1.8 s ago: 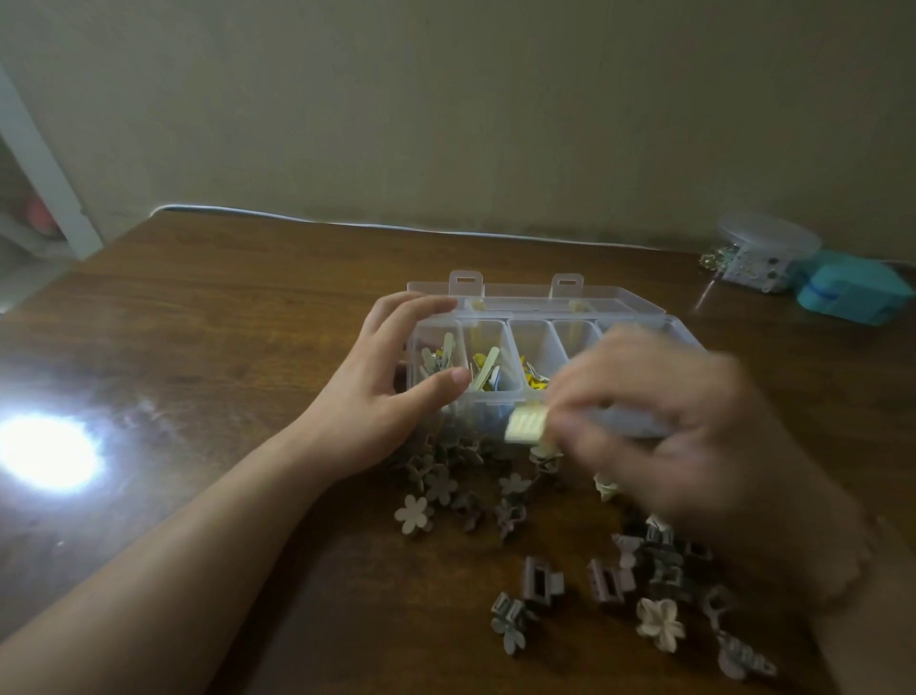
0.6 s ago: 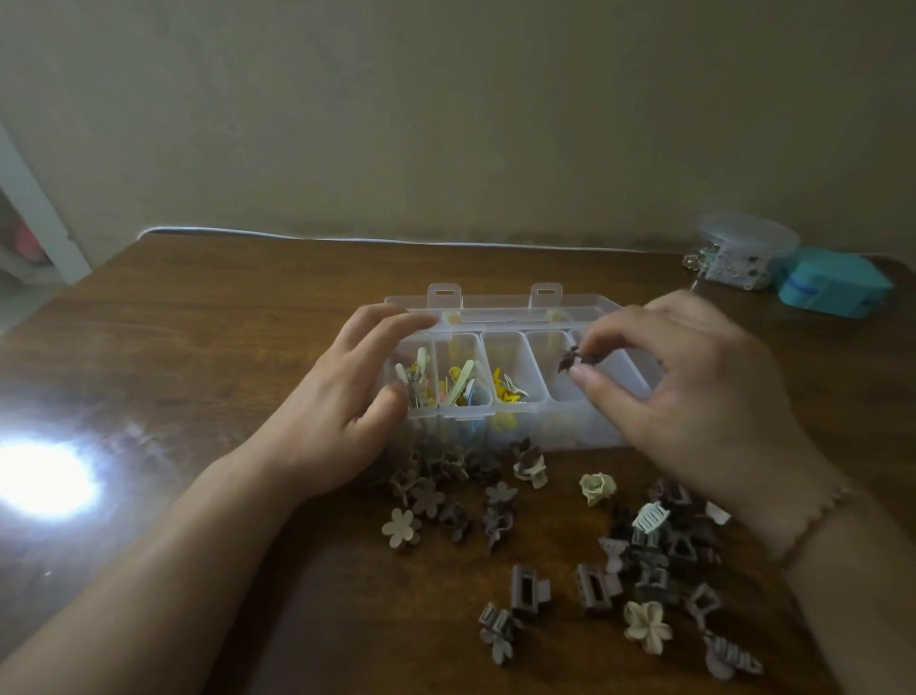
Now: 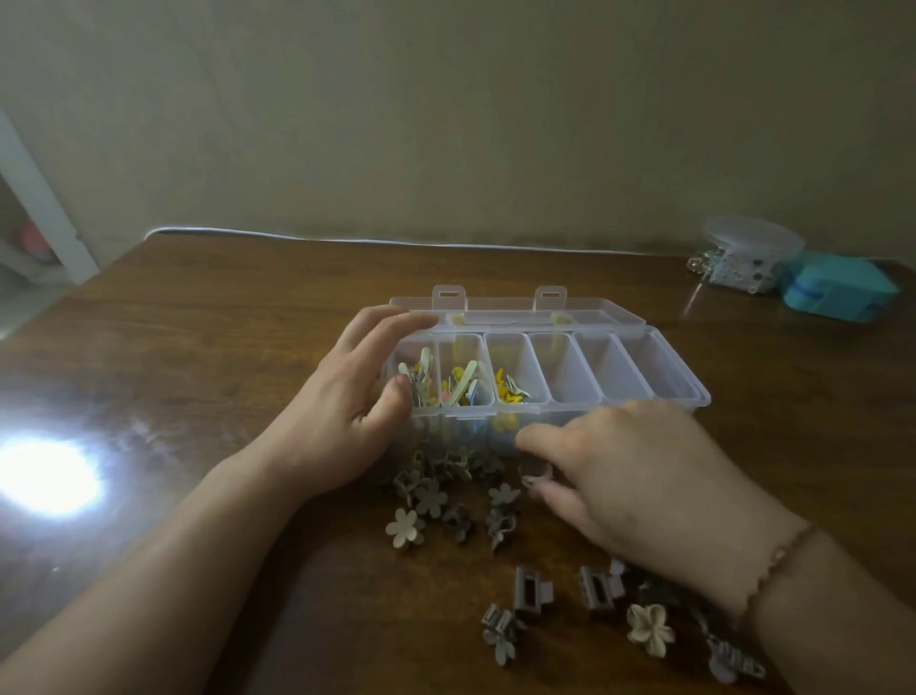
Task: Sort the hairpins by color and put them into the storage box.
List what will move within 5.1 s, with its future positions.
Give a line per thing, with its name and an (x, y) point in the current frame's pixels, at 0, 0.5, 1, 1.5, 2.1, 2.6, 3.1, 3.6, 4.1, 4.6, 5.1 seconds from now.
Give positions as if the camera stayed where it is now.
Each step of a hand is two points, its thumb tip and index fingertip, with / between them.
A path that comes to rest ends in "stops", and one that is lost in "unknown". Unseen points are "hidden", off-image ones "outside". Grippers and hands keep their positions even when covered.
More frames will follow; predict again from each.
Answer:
cream open-loop clip: (537, 480) (575, 509) (575, 509) (581, 500) hidden hidden hidden hidden hidden hidden hidden
small taupe clip: hidden (541, 492) (567, 393) hidden hidden hidden hidden hidden hidden hidden hidden
cream rose clip: (601, 491) (601, 491) (601, 491) (601, 491) (601, 491) (570, 448) (570, 419) (571, 394) hidden hidden hidden
small grey flower clip: (504, 496) (504, 496) (504, 496) (504, 496) (504, 496) (504, 496) (504, 496) (511, 488) (565, 386) (565, 386) hidden
brown loop clip: (499, 529) (499, 529) (499, 529) (499, 529) (499, 529) (499, 529) (499, 529) (499, 529) (499, 529) (531, 453) (559, 385)
right hand: (505, 476)/(493, 433) (530, 471)/(505, 459) (574, 392)/(551, 385) (548, 509)/(497, 473) (566, 369)/(566, 386) (562, 436)/(556, 425) (559, 398)/(543, 379) (523, 491)/(495, 483) (581, 370)/(556, 343) (502, 538)/(482, 526) (575, 372)/(566, 372)

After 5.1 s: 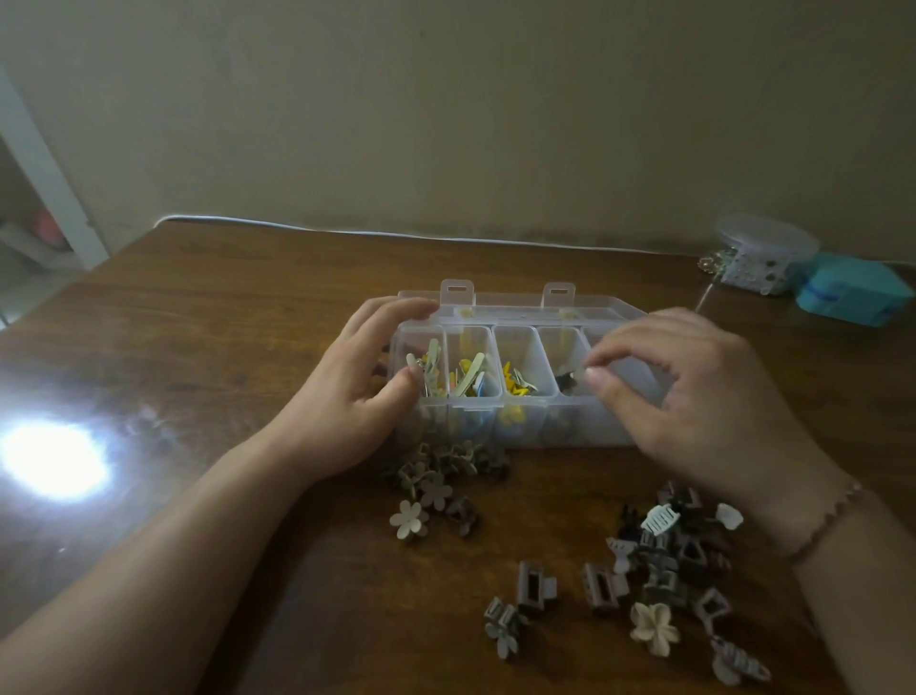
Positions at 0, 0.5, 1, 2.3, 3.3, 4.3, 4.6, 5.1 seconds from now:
clear plastic compartment box: (541, 373) (541, 373) (541, 373) (490, 371) (472, 374) (483, 393) stops
cream five-petal clip: (408, 519) (408, 519) (408, 519) (408, 519) (408, 519) (408, 519) (602, 546) (579, 399)
left hand: (421, 362)/(442, 306) (419, 364)/(438, 307) (443, 389)/(442, 306) (392, 407)/(397, 294) (361, 422)/(392, 303) (356, 461)/(415, 322) stops
right hand: (585, 368)/(575, 368) (517, 437)/(502, 397) (515, 457)/(495, 445) (412, 559)/(385, 478) (328, 562)/(346, 487) (624, 452)/(599, 442) (584, 558)/(569, 530) (591, 411)/(580, 404)

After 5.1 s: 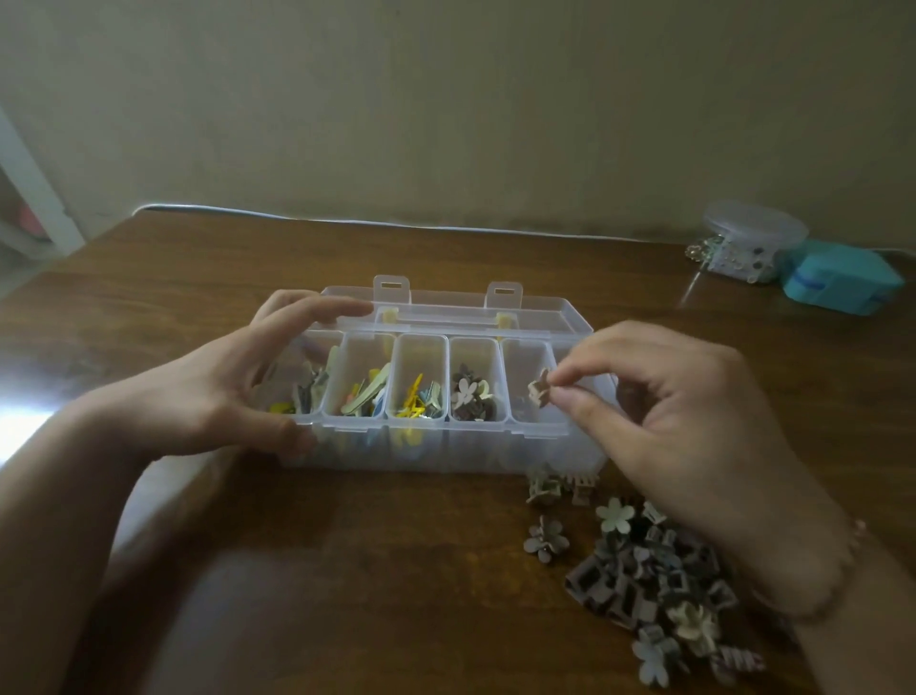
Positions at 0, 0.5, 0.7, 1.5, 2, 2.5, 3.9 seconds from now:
dark brown flower clip: (545, 539) (533, 544) (523, 449) hidden hidden hidden hidden
right hand: (548, 400)/(538, 393) (526, 585)/(536, 562) (517, 478)/(507, 445) (515, 540)/(506, 508) (587, 400)/(582, 406) (517, 499)/(500, 461) (553, 484)/(549, 460)

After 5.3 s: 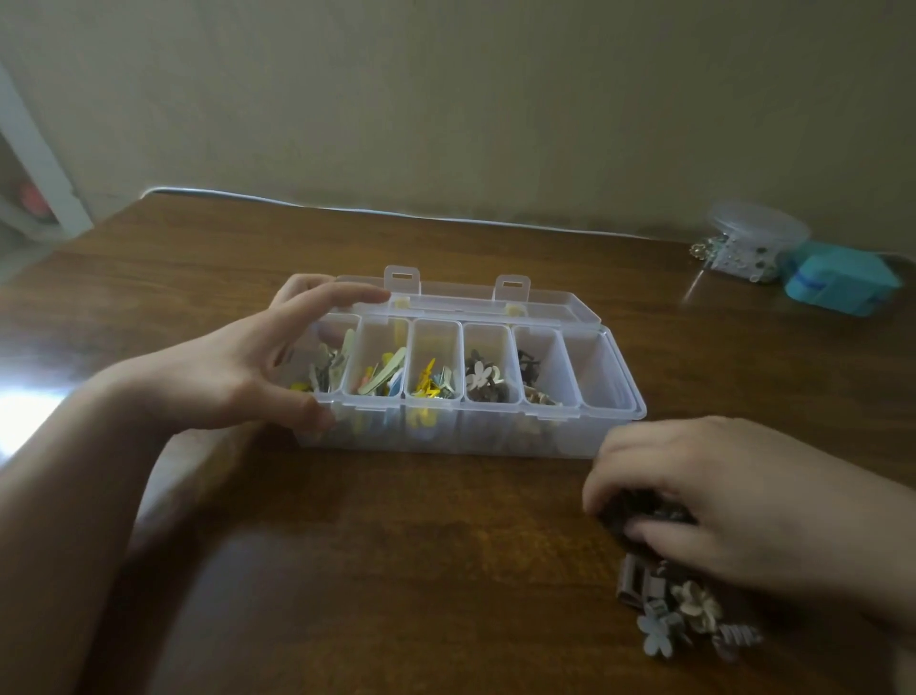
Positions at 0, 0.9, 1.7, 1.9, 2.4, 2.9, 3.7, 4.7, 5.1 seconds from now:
beige openwork clip: hidden hidden hidden hidden hidden hidden hidden (649, 356) (642, 386)
right hand: (600, 528)/(553, 505) (590, 602)/(551, 546) (556, 369)/(550, 350) (602, 475)/(582, 450) (608, 509)/(551, 479) (571, 381)/(559, 353) (662, 666)/(601, 526) (641, 384)/(636, 360) (645, 392)/(625, 379)

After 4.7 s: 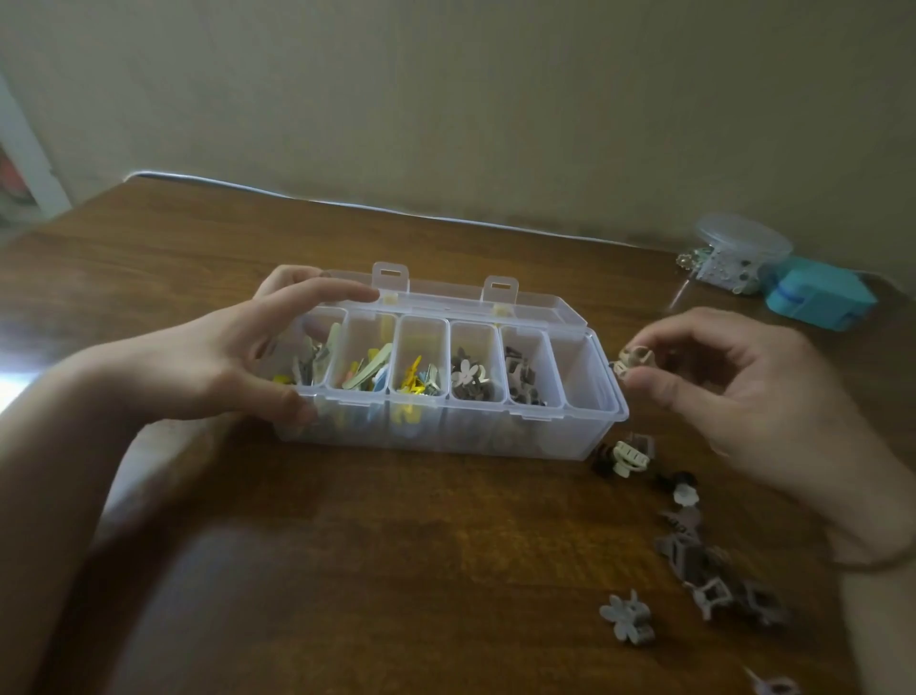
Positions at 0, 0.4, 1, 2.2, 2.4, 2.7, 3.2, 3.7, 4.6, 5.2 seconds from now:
grey-blue flower clip: (625, 616) (625, 616) (625, 616) (593, 365) hidden hidden hidden hidden hidden hidden
cream slotted clip: (628, 457) (628, 457) (628, 457) (628, 457) (628, 457) (628, 457) (663, 334) (562, 431) stops
beige openwork clip: (633, 360) (625, 390) hidden hidden hidden hidden hidden hidden hidden hidden
left hand: (304, 426)/(381, 298) (305, 444)/(383, 295) (306, 428)/(384, 293) stops
right hand: (623, 387)/(619, 363) (628, 395)/(609, 382) (623, 361)/(606, 335) (589, 387)/(595, 366) (617, 365)/(609, 371) (630, 505)/(605, 447) (665, 350)/(655, 307) (650, 440)/(629, 402) (676, 345)/(667, 357) (649, 395)/(644, 379)

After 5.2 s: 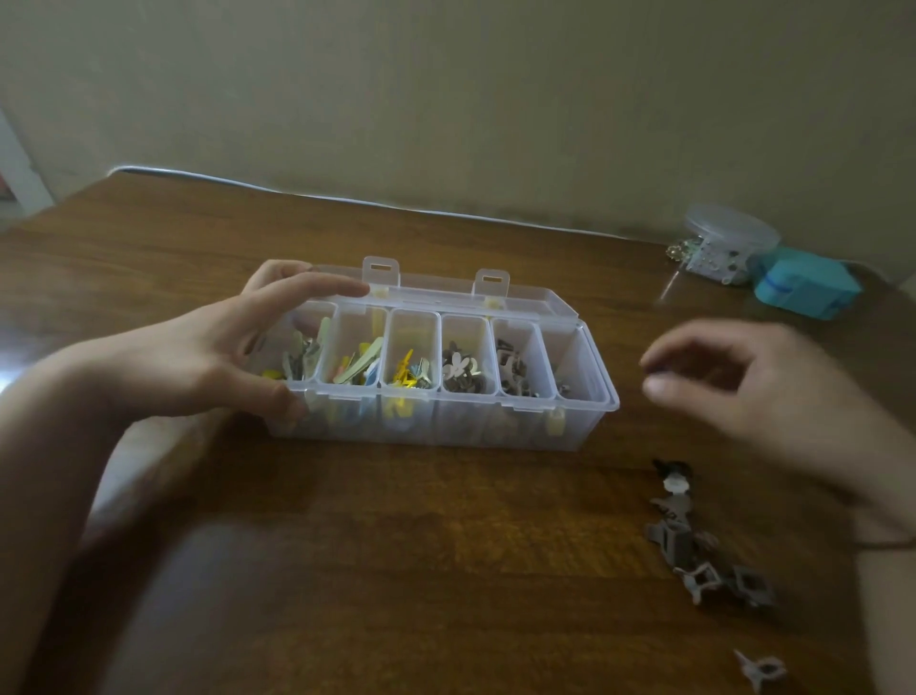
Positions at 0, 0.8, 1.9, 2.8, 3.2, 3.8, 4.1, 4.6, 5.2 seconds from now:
taupe diamond clip: (700, 580) (700, 580) (700, 580) (700, 580) (700, 580) (700, 580) (701, 581) (688, 482) (675, 384)
left hand: (298, 423)/(371, 285) (297, 429)/(372, 292) (298, 427)/(370, 290) (308, 423)/(370, 284) (303, 433)/(374, 294) (317, 433)/(371, 292) (322, 431)/(369, 294) (296, 431)/(371, 293) (320, 427)/(380, 290)
right hand: (639, 385)/(635, 369) (645, 468)/(636, 455) (632, 512)/(619, 463) (672, 546)/(646, 478) (664, 427)/(660, 398) (709, 545)/(663, 463) (689, 600)/(639, 525) (644, 493)/(598, 418) (665, 410)/(641, 368)

